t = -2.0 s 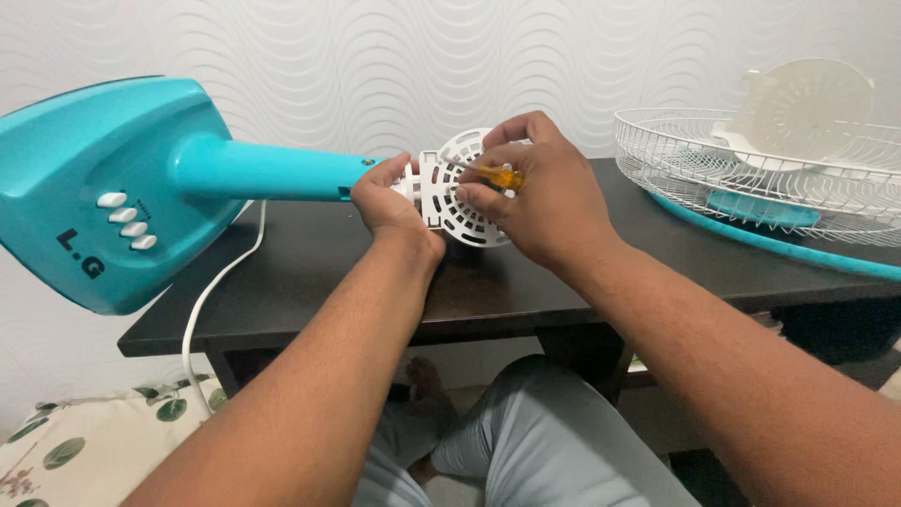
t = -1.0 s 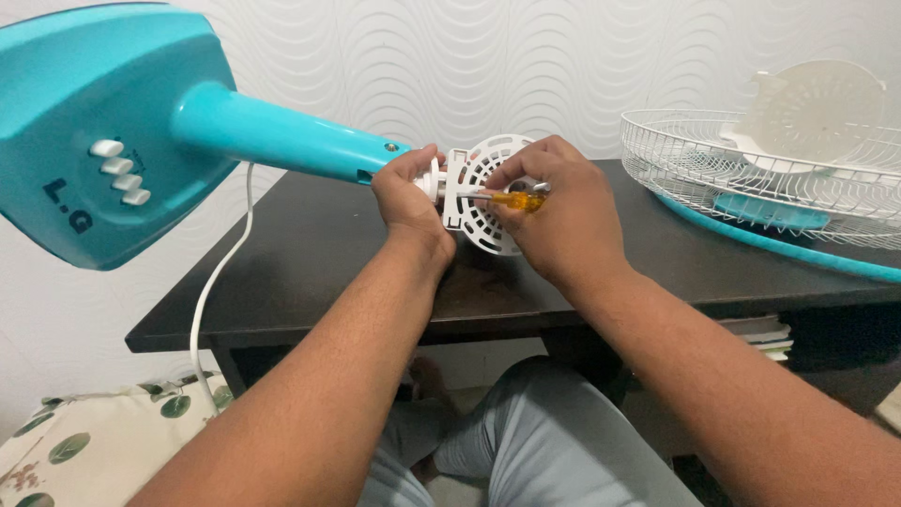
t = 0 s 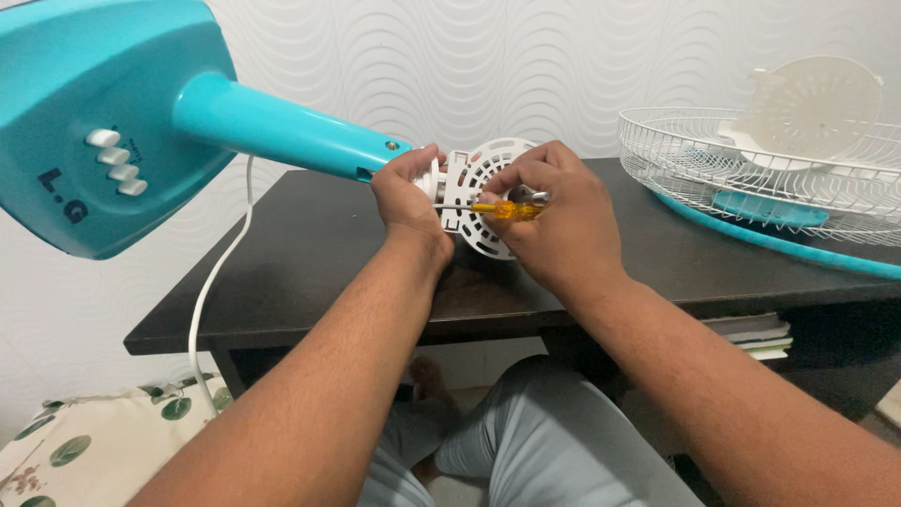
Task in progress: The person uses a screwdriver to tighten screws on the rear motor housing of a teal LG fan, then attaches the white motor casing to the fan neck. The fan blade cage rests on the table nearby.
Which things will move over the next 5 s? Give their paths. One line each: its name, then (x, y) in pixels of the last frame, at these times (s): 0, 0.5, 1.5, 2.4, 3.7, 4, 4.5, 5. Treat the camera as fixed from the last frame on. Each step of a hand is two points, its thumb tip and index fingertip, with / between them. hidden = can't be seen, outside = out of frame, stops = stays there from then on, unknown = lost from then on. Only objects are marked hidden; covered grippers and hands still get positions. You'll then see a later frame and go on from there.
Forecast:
yellow-handled screwdriver: (498, 210) (502, 216) (498, 214) (504, 216) (548, 201) (532, 208) (534, 210) (524, 211)
right hand: (480, 208)/(492, 194) (479, 204)/(494, 184) (479, 210)/(493, 193) (485, 213)/(500, 196) (541, 210)/(558, 183) (531, 220)/(544, 190) (532, 219)/(546, 193) (532, 193)/(564, 229)

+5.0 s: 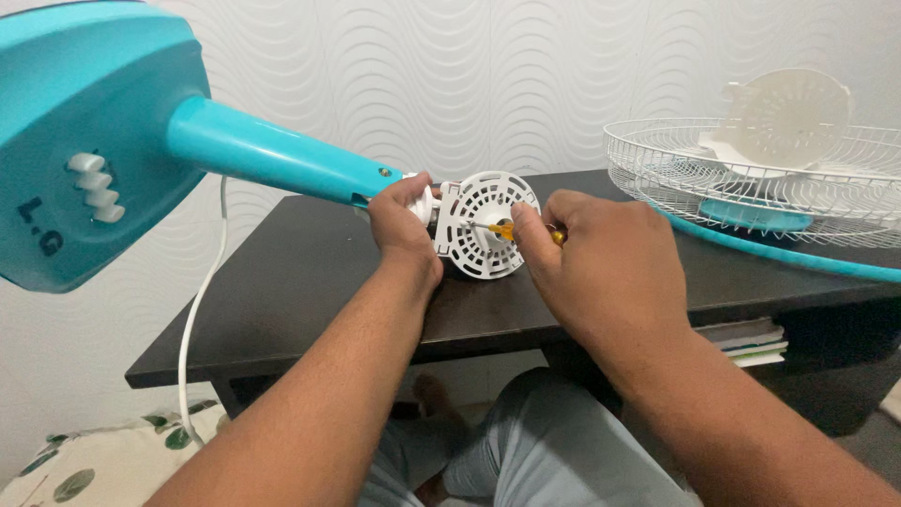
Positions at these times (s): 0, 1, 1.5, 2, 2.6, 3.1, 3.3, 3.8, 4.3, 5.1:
right hand: (518, 214)/(552, 247) (520, 221)/(555, 201) (517, 205)/(544, 210) (504, 236)/(534, 211) (519, 202)/(534, 210) (529, 208)/(537, 211) (524, 212)/(545, 208) (521, 206)/(546, 214) (524, 205)/(555, 240) (532, 228)/(562, 204)

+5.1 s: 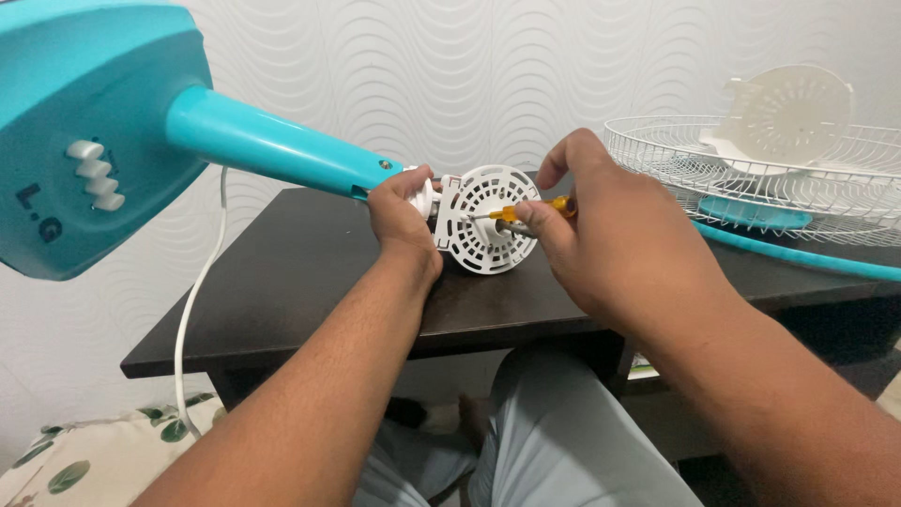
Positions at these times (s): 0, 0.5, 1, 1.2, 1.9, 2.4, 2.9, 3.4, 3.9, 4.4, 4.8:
yellow-handled screwdriver: (522, 211) (511, 210) (515, 206) (512, 204) (527, 205) (523, 207) (525, 205) (514, 214) (513, 215) (506, 216) (494, 219)
right hand: (534, 218)/(564, 195) (520, 196)/(546, 195) (520, 183)/(544, 200) (514, 217)/(517, 204) (547, 217)/(561, 193) (541, 203)/(569, 229) (529, 204)/(555, 198) (526, 205)/(556, 223) (508, 228)/(525, 211) (505, 230)/(520, 218) (489, 224)/(511, 235)

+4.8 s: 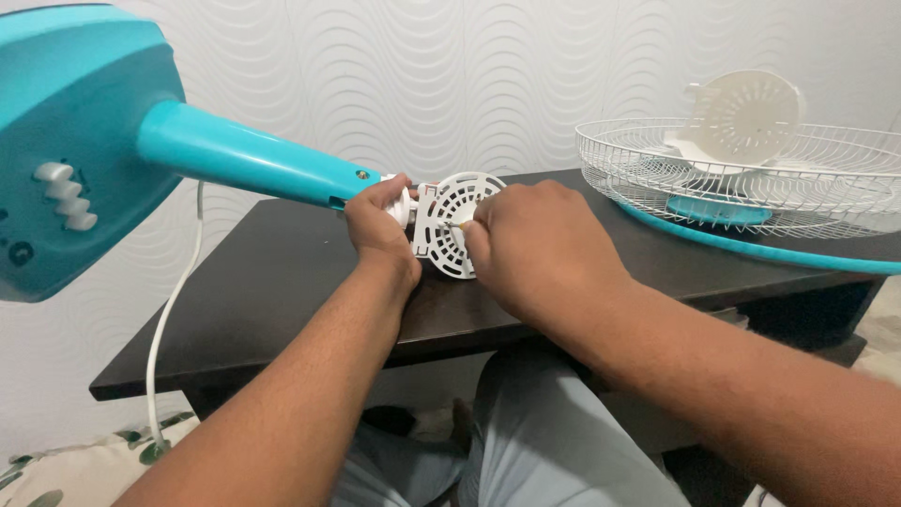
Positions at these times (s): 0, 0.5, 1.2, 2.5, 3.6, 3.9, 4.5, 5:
teal LG fan with white motor housing: (183, 141) (186, 138) (189, 133) (190, 140) (180, 143) (182, 141) (197, 136) (307, 124)
yellow-handled screwdriver: (469, 224) (472, 231) (481, 218) (480, 232) (463, 233) (465, 234) (488, 239) (610, 178)
left hand: (395, 175)/(407, 176) (396, 175)/(406, 177) (400, 173)/(408, 175) (397, 175)/(406, 177) (397, 176)/(408, 177) (397, 175)/(408, 176) (403, 171)/(414, 175) (435, 177)/(458, 182)
right hand: (464, 229)/(486, 239) (490, 253)/(500, 235) (490, 231)/(514, 195) (493, 249)/(498, 227) (497, 261)/(496, 237) (487, 259)/(487, 239) (488, 246)/(493, 229) (553, 219)/(559, 183)

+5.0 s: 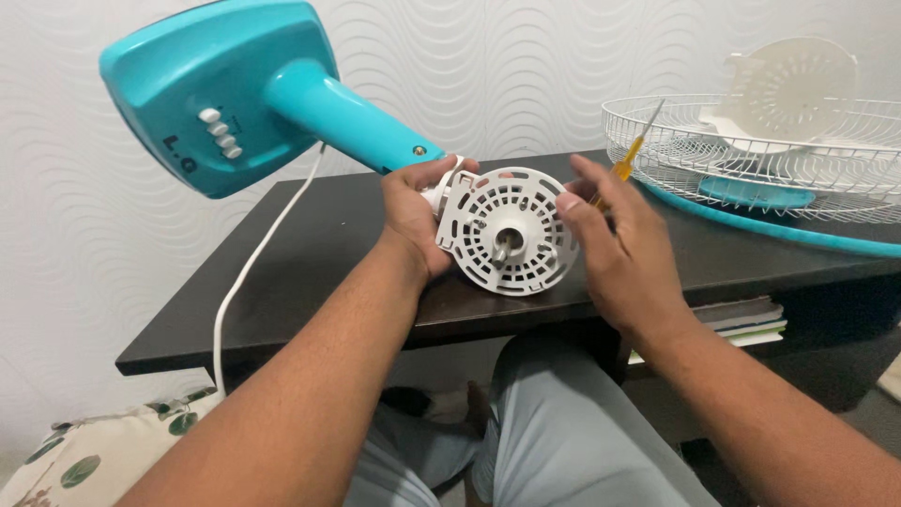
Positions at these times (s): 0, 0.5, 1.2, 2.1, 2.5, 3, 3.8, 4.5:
teal LG fan with white motor housing: (317, 104) (366, 111) (373, 137) (378, 143) (379, 155) (390, 133) (358, 137) (283, 169)
yellow-handled screwdriver: (629, 158) (582, 168) (583, 170) (583, 172) (574, 158) (552, 168) (583, 176) (611, 182)
left hand: (447, 159)/(470, 164) (455, 161)/(486, 169) (460, 165)/(484, 179) (407, 273)/(349, 257) (601, 318)/(529, 271) (733, 403)/(736, 325) (421, 259)/(433, 125) (517, 166)/(443, 204)
right hand: (569, 201)/(575, 164) (514, 248)/(559, 176) (519, 235)/(544, 190) (512, 300)/(556, 198) (493, 245)/(527, 192) (451, 265)/(520, 180) (521, 250)/(532, 188) (542, 240)/(571, 184)

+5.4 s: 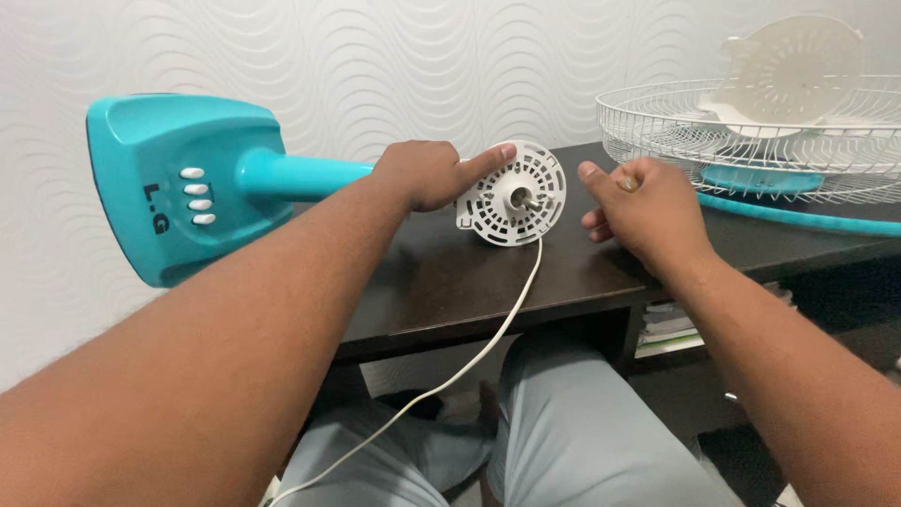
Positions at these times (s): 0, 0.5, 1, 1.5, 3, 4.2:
teal LG fan with white motor housing: (282, 175) (272, 186) (274, 191) (276, 188) (266, 190) (267, 188)
yellow-handled screwdriver: (626, 182) (608, 181) (585, 196) (586, 198) (582, 205) (564, 236)
right hand: (584, 169)/(602, 192) (654, 136)/(596, 167) (592, 191)/(582, 193) (598, 189)/(594, 201) (580, 211)/(583, 194) (553, 236)/(549, 220)

